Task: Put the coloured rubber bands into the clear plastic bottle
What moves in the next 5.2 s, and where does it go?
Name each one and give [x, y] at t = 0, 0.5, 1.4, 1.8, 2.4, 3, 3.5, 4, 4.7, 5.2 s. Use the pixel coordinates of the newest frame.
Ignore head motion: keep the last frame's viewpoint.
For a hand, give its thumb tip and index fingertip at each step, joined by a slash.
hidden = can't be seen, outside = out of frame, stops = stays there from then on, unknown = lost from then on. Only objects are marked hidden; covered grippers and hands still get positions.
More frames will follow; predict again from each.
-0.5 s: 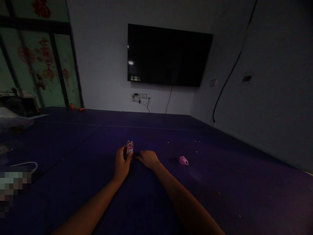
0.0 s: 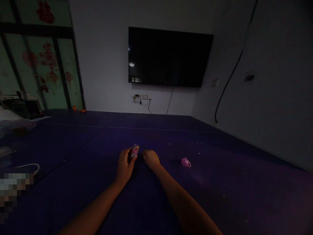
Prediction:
clear plastic bottle: [134, 153] [137, 159] [135, 156] [135, 155] [134, 153] [130, 151] stops
left hand: [135, 155]/[134, 149] [138, 161]/[139, 153] [138, 158]/[137, 152] [136, 157]/[136, 151] [136, 156]/[134, 149] [132, 153]/[129, 148] stops
right hand: [143, 152]/[144, 157] [146, 144]/[146, 152] [147, 141]/[141, 149] [139, 144]/[139, 145] [137, 141]/[140, 144] [143, 160]/[143, 160] [145, 160]/[144, 161] [148, 161]/[145, 164] [141, 164]/[144, 167] [151, 156]/[147, 149]

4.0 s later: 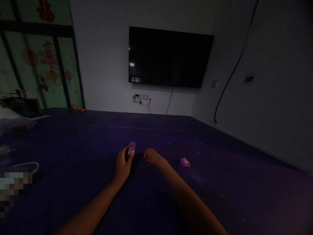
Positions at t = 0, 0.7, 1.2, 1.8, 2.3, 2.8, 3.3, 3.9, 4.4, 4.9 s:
clear plastic bottle: [131, 151] [131, 151] [131, 151] [131, 151] [131, 151] [132, 152] [132, 151] [136, 155] stops
bunch of coloured rubber bands: [147, 161] [145, 164] [143, 163] [143, 163] [144, 165] hidden hidden [142, 149] stops
left hand: [132, 153]/[130, 148] [133, 153]/[130, 148] [132, 153]/[130, 148] [133, 153]/[130, 148] [132, 153]/[131, 148] [133, 154]/[131, 148] [133, 154]/[132, 148] [137, 157]/[137, 150] stops
right hand: [147, 161]/[145, 163] [141, 163]/[144, 166] [151, 155]/[146, 149] [150, 152]/[145, 151] [141, 164]/[143, 163] [141, 163]/[139, 164] [142, 165]/[140, 168] [148, 147]/[142, 149] [142, 149]/[141, 148] [142, 153]/[142, 148]

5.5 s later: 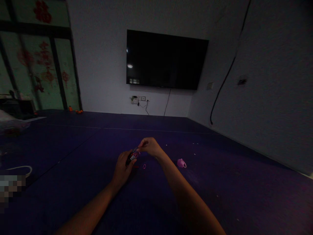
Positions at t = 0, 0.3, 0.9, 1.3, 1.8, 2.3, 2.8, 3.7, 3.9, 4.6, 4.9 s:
bunch of coloured rubber bands: [138, 151] [138, 151] [141, 170] [141, 170] [139, 171] [137, 166] hidden hidden hidden hidden [141, 151]
left hand: [135, 159]/[134, 151] [134, 160]/[134, 151] [135, 161]/[135, 153] [130, 155]/[129, 149] [130, 156]/[128, 150] [130, 156]/[129, 150] [130, 156]/[129, 150] [130, 155]/[128, 150] [130, 155]/[128, 150] [130, 155]/[128, 150] [132, 157]/[131, 150]
right hand: [136, 152]/[140, 148] [137, 152]/[140, 146] [138, 153]/[137, 148] [144, 154]/[143, 153] [138, 175]/[138, 172] [139, 169]/[135, 169] [134, 165]/[133, 167] [134, 164]/[128, 160] [133, 163]/[128, 159] [131, 166]/[127, 164] [141, 151]/[138, 149]

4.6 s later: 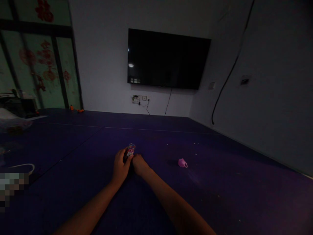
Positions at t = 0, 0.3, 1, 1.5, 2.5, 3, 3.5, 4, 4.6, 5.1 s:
bunch of coloured rubber bands: hidden [142, 150] [137, 149] [135, 147] hidden hidden hidden hidden hidden hidden
left hand: [131, 155]/[129, 149] [134, 156]/[132, 149] [134, 157]/[134, 150] [134, 157]/[133, 149] [134, 157]/[134, 151] [133, 161]/[135, 151] [133, 162]/[135, 151] [135, 158]/[134, 150] stops
right hand: [132, 165]/[128, 163] [142, 151]/[139, 149] [141, 149]/[137, 146] [141, 146]/[135, 144] [129, 154]/[132, 156] [131, 167]/[133, 162] [131, 170]/[134, 165] [137, 157]/[137, 152] [138, 166]/[134, 156] [141, 159]/[138, 152]

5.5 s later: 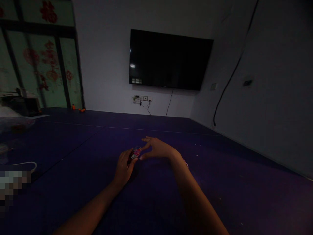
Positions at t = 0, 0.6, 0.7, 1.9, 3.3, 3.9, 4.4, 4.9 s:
pink bottle cap with loop: [184, 163] [184, 163] [184, 163] [184, 163] [184, 163] [172, 154] [145, 150] [144, 151]
left hand: [134, 158]/[134, 149] [134, 158]/[134, 149] [134, 158]/[134, 149] [135, 159]/[136, 150] [139, 160]/[139, 151] [138, 160]/[138, 151] [139, 160]/[139, 151] [139, 161]/[141, 153]
right hand: [140, 161]/[137, 152] [140, 162]/[136, 153] [139, 164]/[135, 155] [137, 166]/[135, 157] [164, 153]/[163, 149] [173, 156]/[169, 153] [148, 152]/[140, 147] [145, 154]/[140, 149]

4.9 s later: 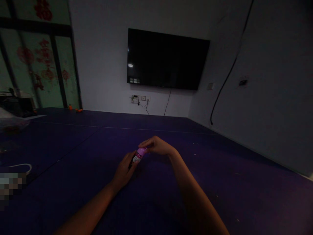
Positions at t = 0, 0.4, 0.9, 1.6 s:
right hand: [143, 154]/[138, 149] [140, 144]/[142, 150] [140, 151]/[138, 138] [138, 153]/[136, 153]

